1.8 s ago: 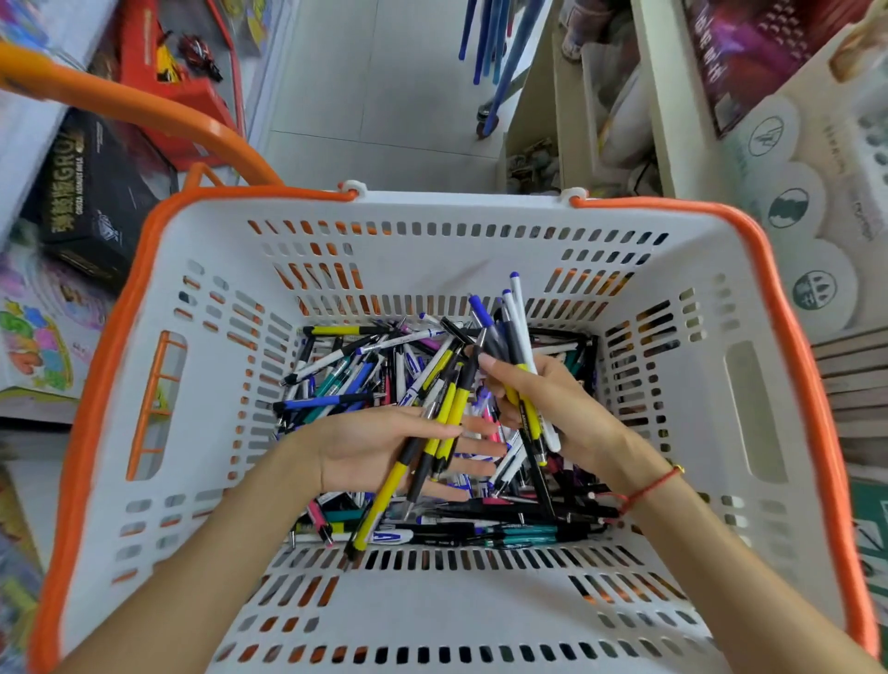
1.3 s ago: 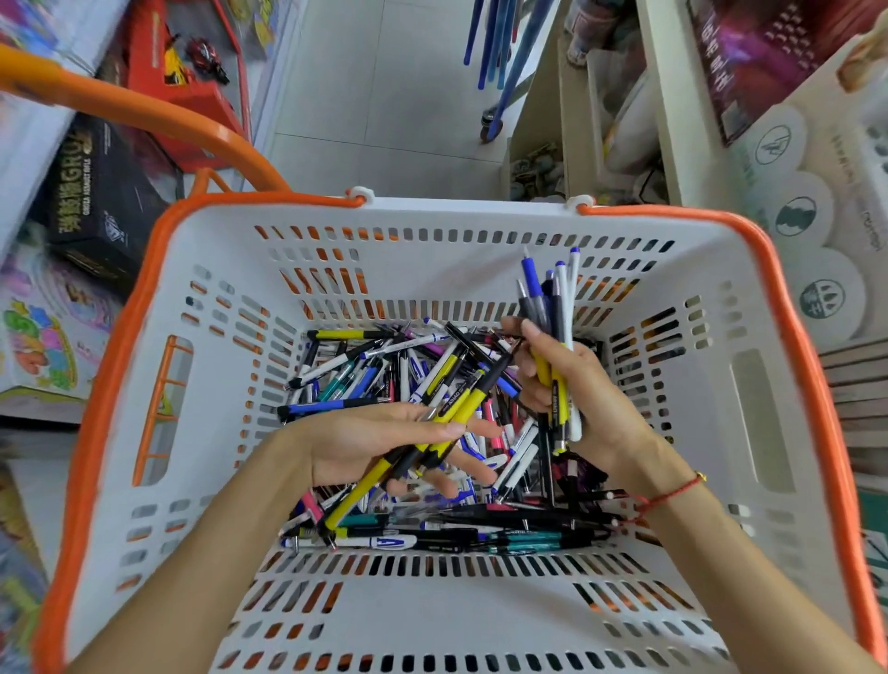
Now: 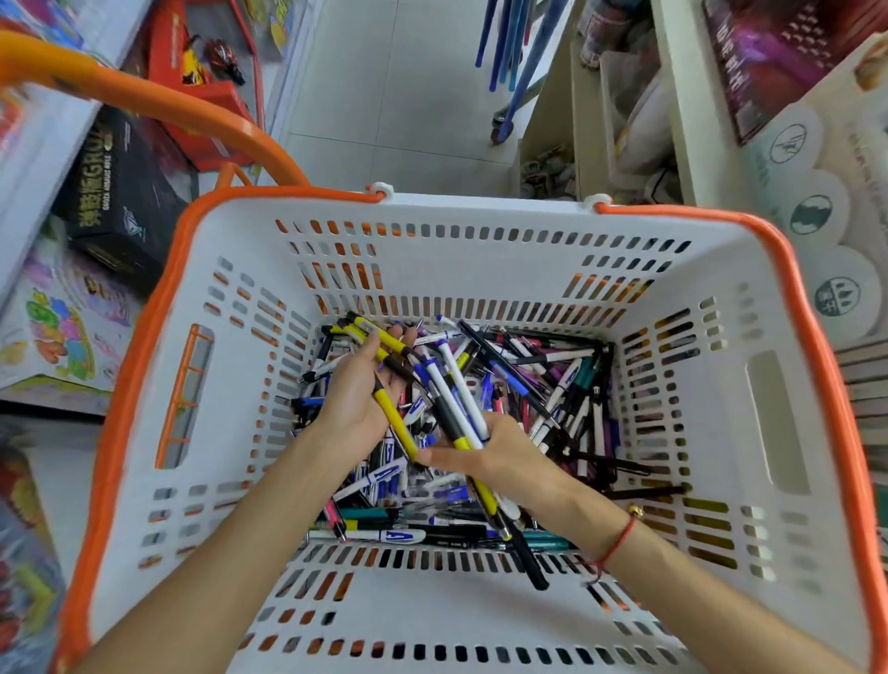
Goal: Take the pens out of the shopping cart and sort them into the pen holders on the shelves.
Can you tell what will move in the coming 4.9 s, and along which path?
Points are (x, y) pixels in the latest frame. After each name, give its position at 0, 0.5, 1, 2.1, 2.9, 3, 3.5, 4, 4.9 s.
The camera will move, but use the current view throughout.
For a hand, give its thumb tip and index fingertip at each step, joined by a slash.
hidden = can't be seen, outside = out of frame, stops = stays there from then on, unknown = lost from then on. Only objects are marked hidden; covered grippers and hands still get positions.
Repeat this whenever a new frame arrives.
bunch of mostly yellow pens: (386, 382) (378, 361) (436, 445) (427, 382) (397, 353) (398, 353) (384, 357) (418, 465) (425, 427)
bunch of mixed white, blue and black pens: (458, 417) (516, 438) (540, 392) (494, 395) (528, 387) (523, 387) (525, 386) (505, 405) (561, 372)
left hand: (379, 328)/(402, 327) (384, 336)/(401, 349) (470, 424)/(485, 448) (481, 380)/(462, 406) (423, 325)/(419, 337) (424, 329)/(422, 336) (422, 352)/(426, 374) (480, 456)/(471, 490) (488, 440)/(464, 444)
right hand: (411, 456)/(441, 447) (498, 507)/(524, 467) (482, 411)/(506, 407) (457, 405)/(466, 424) (499, 365)/(480, 377) (484, 377)/(463, 386) (503, 422)/(514, 433) (475, 457)/(500, 456) (543, 342)/(514, 348)

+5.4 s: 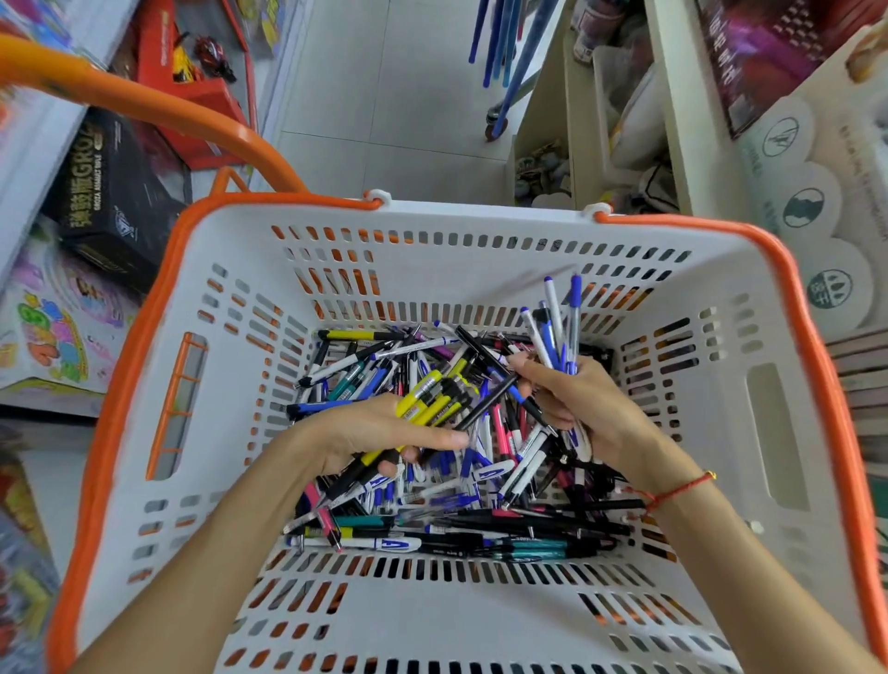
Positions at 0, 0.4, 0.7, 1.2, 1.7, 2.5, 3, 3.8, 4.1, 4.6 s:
bunch of mostly yellow pens: (409, 424) (386, 387) (380, 382) (401, 390) (396, 391) (402, 409) (400, 401) (391, 392) (393, 395) (378, 394)
bunch of mixed white, blue and black pens: (558, 354) (524, 372) (495, 394) (486, 409) (472, 425) (465, 430) (455, 408) hidden hidden hidden
translucent blue pen: (573, 341) (536, 359) (511, 380) (498, 385) (489, 394) (468, 388) (478, 386) (455, 396) (482, 381) (492, 387)
slim black pen: (486, 403) (451, 370) (427, 389) (424, 359) hidden hidden hidden hidden hidden hidden
blue pen with black grip: hidden hidden hidden hidden (444, 411) (407, 454) (419, 429) hidden hidden hidden
left hand: (469, 437)/(446, 445) (430, 338)/(439, 357) (414, 337)/(424, 346) (459, 361)/(448, 389) (441, 343)/(438, 372) (467, 372)/(452, 404) (455, 350)/(442, 390) (414, 340)/(415, 378) (418, 350)/(425, 363) (407, 346)/(406, 357)
right hand: (512, 357)/(518, 378) (484, 373)/(480, 385) (462, 393)/(453, 421) (454, 395)/(441, 420) (446, 401)/(417, 438) (446, 394)/(416, 429) (459, 390)/(454, 405) (447, 413)/(433, 422) (475, 397)/(461, 395) (501, 383)/(467, 392)

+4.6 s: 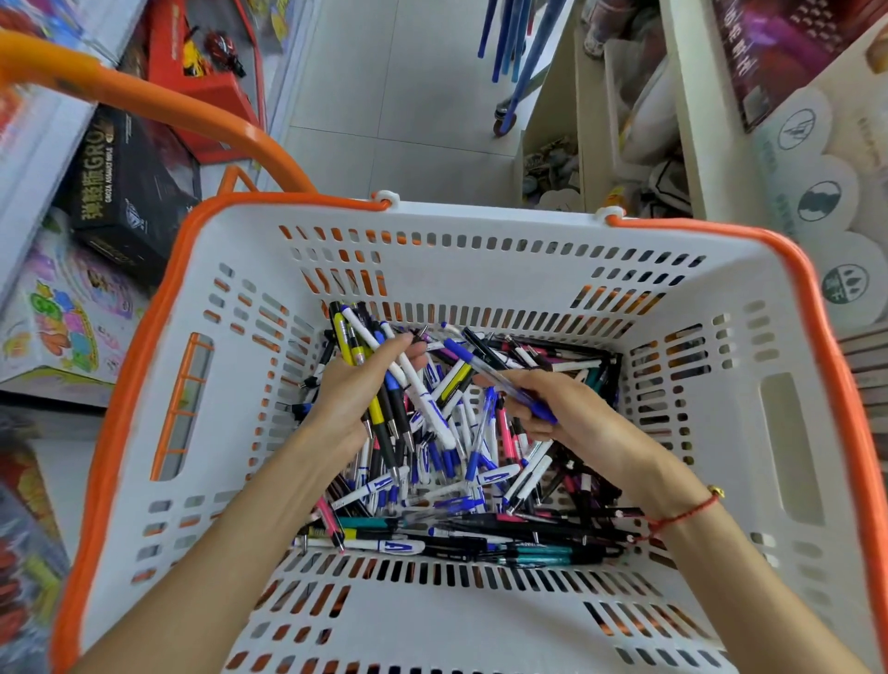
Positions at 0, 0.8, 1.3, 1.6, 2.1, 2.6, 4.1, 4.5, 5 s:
bunch of mostly yellow pens: (384, 385) (435, 421) (660, 373) outside outside outside outside hidden hidden
translucent blue pen: (498, 379) (518, 413) (727, 380) outside outside hidden hidden hidden hidden
left hand: (414, 338)/(413, 349) (506, 391)/(502, 401) (815, 336)/(744, 348) outside outside outside unknown
right hand: (507, 376)/(474, 384) (520, 372)/(536, 408) (752, 283)/(708, 274) outside outside unknown

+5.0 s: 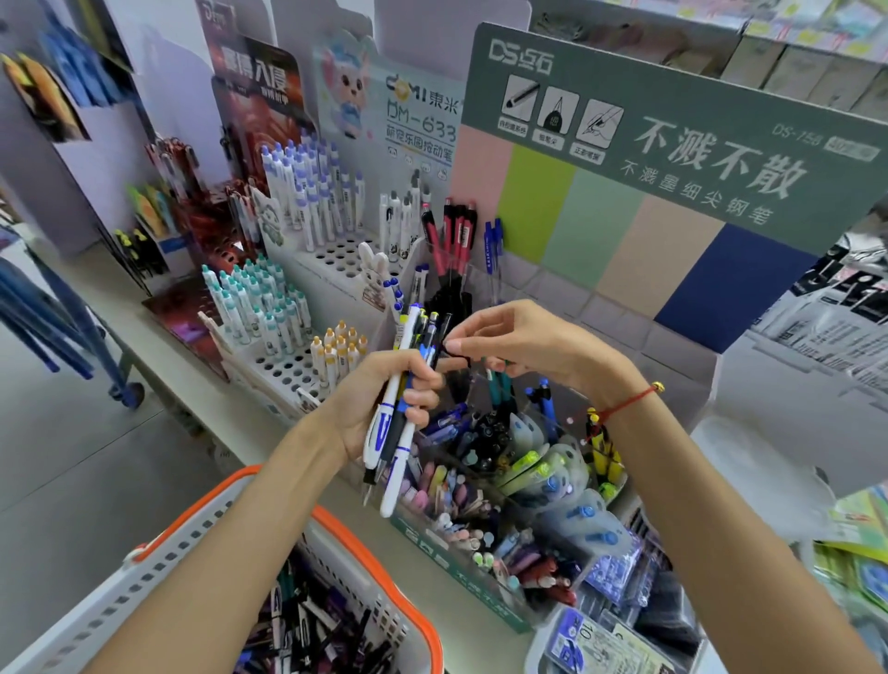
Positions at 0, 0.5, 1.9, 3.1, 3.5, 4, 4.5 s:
bunch of mostly yellow pens: (400, 400) (357, 367) (349, 381) (403, 394) (378, 403) (386, 399) (398, 399)
white pen with blue markings: (405, 438) (399, 377) (415, 290) hidden hidden hidden hidden
slim black pen: hidden hidden hidden (459, 357) (456, 320) stops
blue pen with black grip: (408, 384) (374, 367) (361, 375) (418, 402) (395, 390) (404, 397) (500, 315)
white pen with blue markings: (393, 386) (354, 360) (351, 374) (404, 394) (383, 399) (393, 396) (408, 394)
left hand: (443, 380)/(449, 365) (377, 318)/(382, 306) (379, 334)/(383, 326) (448, 361)/(465, 359) (422, 356)/(426, 359) (440, 367)/(438, 370) (445, 342)/(456, 359)
right hand: (447, 348)/(447, 350) (399, 403)/(409, 410) (428, 291)/(436, 297) (486, 289)/(477, 311) (465, 282)/(481, 262) (410, 336)/(416, 357) (534, 272)/(537, 274)

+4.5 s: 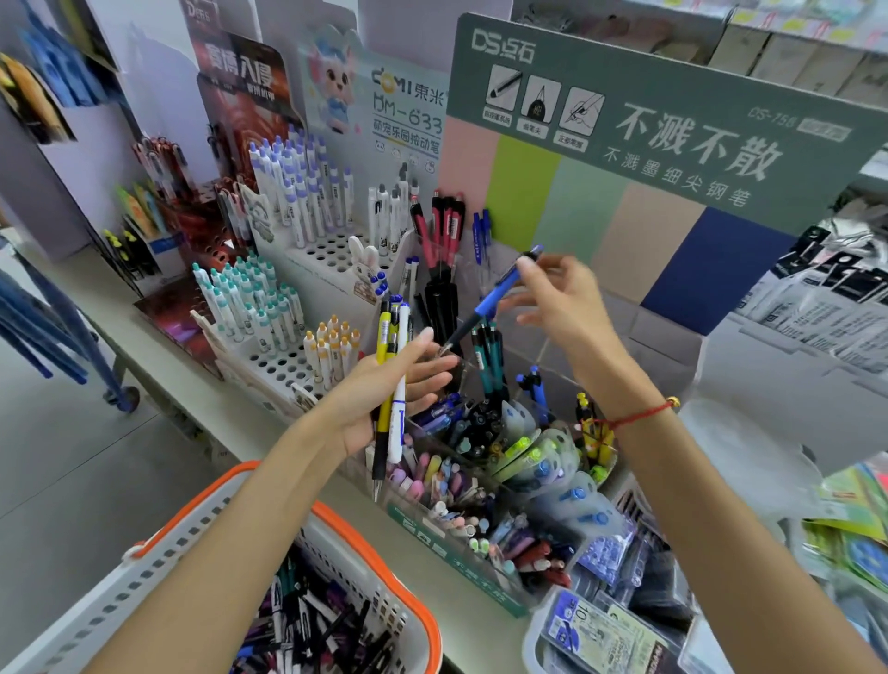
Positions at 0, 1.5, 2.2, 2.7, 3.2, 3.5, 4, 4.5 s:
bunch of mostly yellow pens: (390, 389) (452, 417) (491, 424) (499, 431) (497, 415) (488, 414) (477, 411) (457, 388)
blue pen with black grip: (488, 303) (548, 397) stops
yellow and black pen: hidden (484, 389) (654, 383) (614, 436) (614, 436) (614, 436) hidden hidden
yellow and black pen: hidden hidden (512, 392) (524, 401) (639, 347) (645, 383) (606, 417) hidden
white pen with blue markings: (400, 384) (464, 418) (502, 422) (508, 432) (514, 412) (506, 414) (497, 412) (518, 381)
left hand: (435, 331)/(447, 348) (496, 377)/(514, 374) (525, 375)/(543, 378) (542, 393)/(563, 389) (546, 366)/(565, 369) (532, 364)/(549, 369) (518, 364)/(533, 371) (497, 343)/(523, 349)
right hand: (521, 260)/(524, 262) (480, 344)/(494, 360) (654, 333)/(678, 336) (579, 357)/(584, 361) (690, 305)/(669, 308) (663, 330)/(666, 320) (602, 360)/(605, 363) (564, 316)/(558, 320)

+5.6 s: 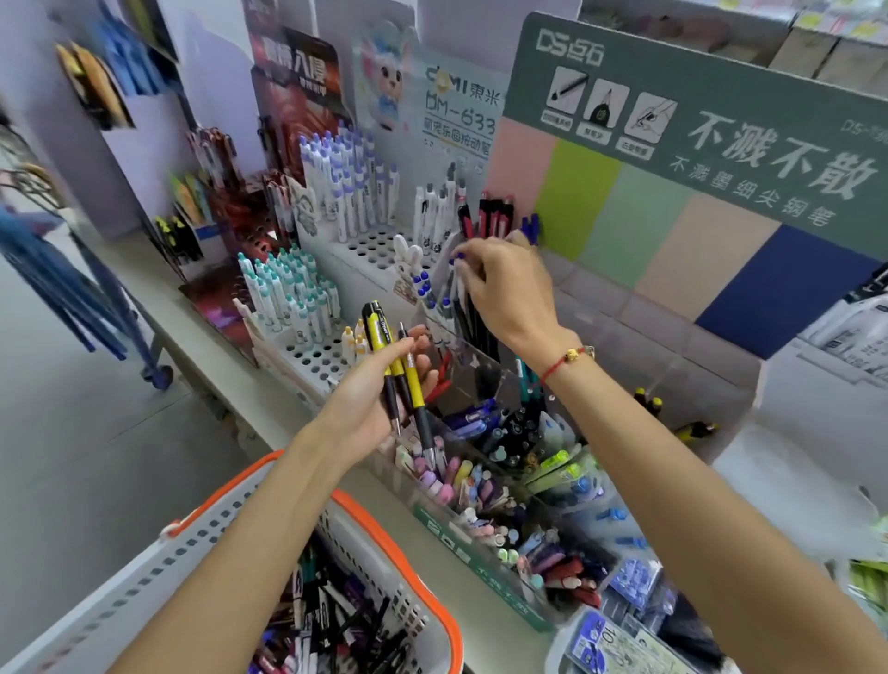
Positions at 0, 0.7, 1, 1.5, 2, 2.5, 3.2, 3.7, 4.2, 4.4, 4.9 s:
bunch of mostly yellow pens: (395, 372) (440, 370) (502, 385) (525, 396) (543, 402) hidden hidden hidden hidden hidden hidden
yellow and black pen: (415, 389) (449, 375) (533, 387) (733, 404) (667, 455) (667, 455) hidden hidden hidden hidden hidden
yellow and black pen: hidden hidden hidden hidden (562, 399) (636, 393) (728, 430) (680, 455) (680, 455) hidden hidden
yellow and black pen: hidden hidden hidden hidden (538, 405) (573, 406) (553, 404) (590, 409) (746, 418) (690, 437) (673, 456)
left hand: (415, 337)/(434, 326) (468, 344)/(479, 358) (530, 351)/(563, 362) (557, 373)/(578, 386) (559, 393)/(575, 403) (601, 390)/(628, 392) (577, 386)/(597, 393) (603, 391)/(619, 388) (605, 421)/(613, 391) (646, 422)/(649, 412) (619, 417)/(628, 401)
right hand: (459, 255)/(459, 251) (462, 323)/(460, 335) (572, 318)/(565, 325) (764, 336)/(766, 334) (675, 406)/(671, 391) (718, 351)/(718, 346) (755, 382)/(754, 368) (695, 379)/(686, 370) (786, 372)/(828, 362) (685, 395)/(710, 396) (670, 402)/(667, 389)

